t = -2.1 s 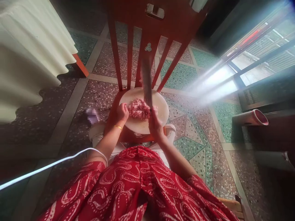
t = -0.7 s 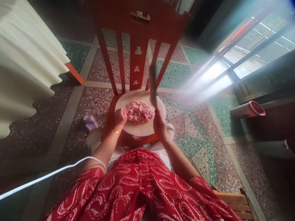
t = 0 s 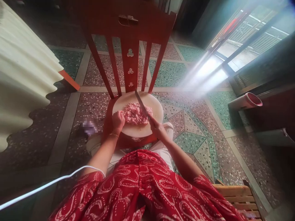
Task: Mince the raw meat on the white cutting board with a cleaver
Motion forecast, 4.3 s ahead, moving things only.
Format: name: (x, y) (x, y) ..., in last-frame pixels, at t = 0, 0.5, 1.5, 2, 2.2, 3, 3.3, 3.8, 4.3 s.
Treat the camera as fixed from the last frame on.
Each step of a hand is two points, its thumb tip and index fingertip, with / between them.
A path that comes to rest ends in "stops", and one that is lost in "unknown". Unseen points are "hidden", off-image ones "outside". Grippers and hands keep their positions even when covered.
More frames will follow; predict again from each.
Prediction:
steel cleaver with dark handle: (142, 105) (147, 98) (159, 114) (163, 119) (160, 116) (138, 94) (135, 98) (138, 85) (135, 99)
left hand: (121, 114)/(123, 113) (121, 113)/(123, 112) (137, 112)/(139, 105) (126, 115)/(128, 113) (124, 117)/(126, 113) (120, 113)/(122, 110) (120, 111)/(121, 109) (120, 112)/(121, 109) (119, 114)/(121, 111)
right hand: (150, 122)/(148, 114) (155, 118)/(153, 110) unknown

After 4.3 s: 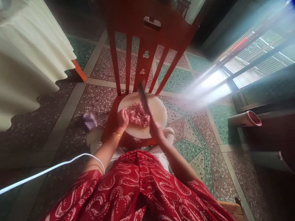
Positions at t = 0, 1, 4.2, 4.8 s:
steel cleaver with dark handle: (144, 100) (137, 115) (143, 78) (139, 101)
right hand: (151, 123)/(150, 113) (147, 130)/(146, 121) (151, 117)/(150, 106) (146, 124)/(145, 114)

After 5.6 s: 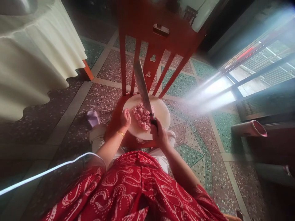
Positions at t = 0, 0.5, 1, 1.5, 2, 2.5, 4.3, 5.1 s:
steel cleaver with dark handle: (142, 87) (144, 88) (145, 88) (154, 88) (148, 99) (141, 113) (143, 112) (142, 114)
right hand: (151, 126)/(149, 119) (151, 125)/(151, 115) (152, 125)/(150, 116) (156, 124)/(155, 114) (154, 126)/(153, 117) (150, 129)/(149, 122) (150, 128)/(150, 120) (148, 131)/(148, 123)

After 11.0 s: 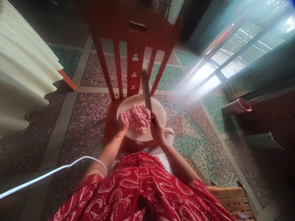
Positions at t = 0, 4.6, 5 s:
steel cleaver with dark handle: (147, 91) hidden (159, 95)

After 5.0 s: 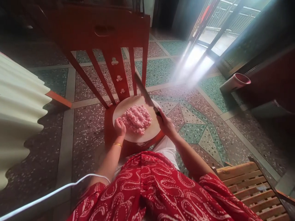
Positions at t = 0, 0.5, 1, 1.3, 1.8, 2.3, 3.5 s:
steel cleaver with dark handle: (145, 92) (142, 92) (142, 87) (145, 107) (147, 103) (146, 93) (148, 111)
right hand: (158, 118)/(157, 109) (156, 118)/(155, 110) (156, 118)/(155, 109) (155, 120)/(153, 114) (158, 118)/(156, 113) (160, 116)/(159, 109) (157, 120)/(155, 116)

